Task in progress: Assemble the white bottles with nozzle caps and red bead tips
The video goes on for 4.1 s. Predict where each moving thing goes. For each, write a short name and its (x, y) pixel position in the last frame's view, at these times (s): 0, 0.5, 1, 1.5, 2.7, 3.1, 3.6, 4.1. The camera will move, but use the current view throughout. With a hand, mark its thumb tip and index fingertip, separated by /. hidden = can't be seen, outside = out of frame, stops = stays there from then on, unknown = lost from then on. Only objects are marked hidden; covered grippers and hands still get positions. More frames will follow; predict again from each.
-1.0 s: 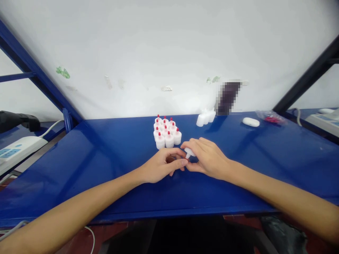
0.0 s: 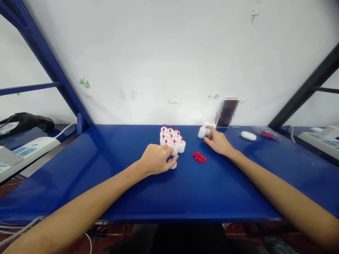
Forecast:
white nozzle cap: (173, 164) (174, 157) stops
white nozzle cap: (208, 131) (207, 132) (200, 141) (200, 140) (202, 139) (205, 144) (198, 157) (197, 162)
red bead tip: (180, 157) (174, 153) (174, 153) (174, 153) (174, 153) (174, 153) hidden hidden
red bead tip: hidden hidden hidden hidden hidden (192, 167) (185, 157) (186, 159)
left hand: (176, 156)/(167, 159) (194, 188)/(200, 184) (190, 178)/(198, 172) (190, 181)/(204, 172) (190, 178)/(198, 171) (188, 169)/(195, 169) (185, 161)/(188, 157) (186, 163)/(190, 152)
right hand: (205, 137)/(205, 128) (203, 135)/(206, 135) (199, 146)/(198, 141) (200, 145)/(195, 138) (201, 145)/(196, 135) (206, 149)/(199, 143) (196, 163)/(192, 155) (195, 169)/(186, 157)

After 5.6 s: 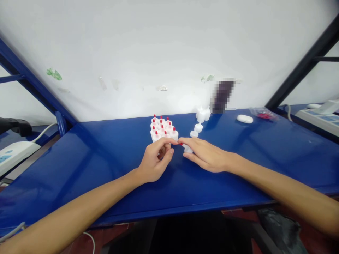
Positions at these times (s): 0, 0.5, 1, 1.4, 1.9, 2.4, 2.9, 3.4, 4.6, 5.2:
white nozzle cap: (188, 147) (188, 147) (170, 144) (159, 144) (158, 146) stops
white nozzle cap: (194, 134) (194, 134) (194, 134) (194, 134) (194, 133) (195, 130) (196, 130) (196, 129) (198, 134) (191, 142)
red bead tip: (181, 143) (180, 142) (167, 141) (157, 140) (157, 142) stops
red bead tip: hidden hidden hidden hidden hidden hidden hidden hidden (191, 151) (182, 147)
left hand: (173, 150)/(177, 146) (173, 148)/(176, 143) (165, 143)/(167, 142) (158, 142)/(162, 139) (167, 154)/(173, 154) (182, 168)/(185, 167) (233, 184)/(223, 180) (191, 165)/(189, 167) (192, 155)/(193, 156) (182, 144)/(186, 143)
right hand: (185, 155)/(176, 145) (185, 156)/(174, 143) (187, 144)/(182, 133) (198, 131)/(198, 132) (194, 137)/(191, 131) (193, 132)/(193, 132) (192, 132)/(192, 133) (191, 133)/(195, 135) (194, 140)/(196, 134) (191, 148)/(190, 142)

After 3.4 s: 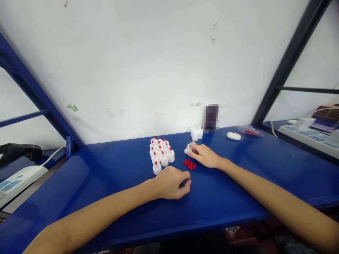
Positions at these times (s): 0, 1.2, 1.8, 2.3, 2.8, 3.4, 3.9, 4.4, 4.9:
white nozzle cap: (189, 150) (190, 154) (185, 163) (186, 162) (186, 163) (185, 167) (189, 174) (191, 179) (191, 178)
red bead tip: hidden (184, 169) (177, 165) (177, 163) (177, 161) (178, 164) (183, 173) (185, 177) (185, 176)
left hand: (189, 184)/(187, 186) (188, 174)/(189, 174) (179, 163)/(182, 161) (179, 160)/(181, 161) (178, 158)/(186, 169) (179, 162)/(183, 176) (186, 171)/(181, 184) (188, 178)/(182, 187) (189, 175)/(184, 189)
right hand: (187, 152)/(191, 154) (189, 159)/(191, 153) (187, 167)/(185, 161) (187, 167)/(187, 162) (183, 170)/(189, 164) (180, 175)/(190, 168) (182, 179)/(193, 175) (185, 182)/(196, 180) (185, 181)/(196, 180)

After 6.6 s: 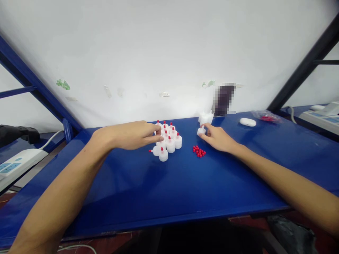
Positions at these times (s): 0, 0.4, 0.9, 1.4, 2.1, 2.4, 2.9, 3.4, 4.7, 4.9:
white nozzle cap: (156, 150) (156, 150) (138, 153) (150, 142) (159, 141) (159, 139) (160, 141) (160, 141) hidden hidden
white nozzle cap: (201, 131) (201, 131) (201, 131) (201, 131) (201, 131) (201, 131) (201, 131) (200, 132) (206, 125) (205, 126)
red bead tip: (150, 151) (150, 151) (146, 152) (157, 138) (162, 141) hidden hidden hidden hidden hidden
left hand: (164, 141)/(156, 143) (143, 147)/(146, 145) (143, 157)/(144, 152) (156, 143)/(154, 144) (162, 146)/(163, 146) (160, 148)/(162, 142) (163, 148)/(161, 147) (160, 146)/(161, 147) (200, 168)/(188, 165) (197, 165)/(197, 154)
right hand: (200, 134)/(200, 130) (201, 134)/(200, 131) (201, 134)/(199, 131) (200, 133)/(200, 131) (200, 134)/(199, 131) (200, 134)/(199, 131) (200, 134)/(199, 131) (200, 135)/(199, 131) (204, 128)/(204, 124) (203, 129)/(205, 124)

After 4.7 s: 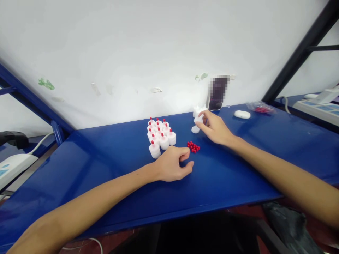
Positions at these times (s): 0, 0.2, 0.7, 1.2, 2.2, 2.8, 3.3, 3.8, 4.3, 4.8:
white nozzle cap: (199, 120) (198, 121) (198, 122) (192, 134) (189, 148) (187, 164) (188, 164) (189, 164) (182, 156) (165, 156)
red bead tip: hidden hidden hidden hidden hidden hidden hidden hidden (187, 156) (165, 152)
left hand: (193, 164)/(181, 161) (191, 161)/(191, 150) (187, 158)/(188, 157) (188, 147)/(184, 157) (186, 146)/(183, 149) (199, 177)/(180, 172) (203, 176)/(191, 182) (203, 173)/(189, 179) (193, 160)/(179, 167) (207, 206)/(187, 198)
right hand: (197, 123)/(198, 119) (197, 124)/(198, 119) (197, 126)/(196, 121) (191, 140)/(185, 131) (188, 154)/(185, 146) (185, 173)/(192, 162) (185, 180)/(192, 164) (184, 175)/(193, 163) (187, 159)/(184, 158) (179, 152)/(170, 148)

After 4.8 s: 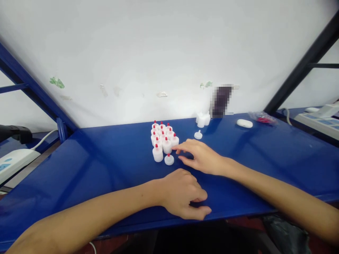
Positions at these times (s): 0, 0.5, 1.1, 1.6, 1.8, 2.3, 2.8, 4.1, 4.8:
white nozzle cap: (198, 135) (198, 135) (201, 130) (197, 145) (196, 142) (197, 147) (196, 153) (196, 159) (196, 170)
left hand: (210, 214)/(189, 204) (203, 182)/(203, 176) (194, 171)/(202, 166) (196, 172)/(201, 173) (196, 167)/(201, 169) (186, 150)/(184, 153) (188, 150)/(182, 151) (193, 151)/(185, 169) (211, 185)/(193, 180)
right hand: (183, 156)/(173, 152) (201, 133)/(203, 130) (198, 132)/(203, 136) (196, 150)/(197, 144) (196, 148)/(196, 140) (194, 156)/(196, 146) (195, 160)/(195, 152) (185, 164)/(200, 159) (185, 174)/(202, 169)

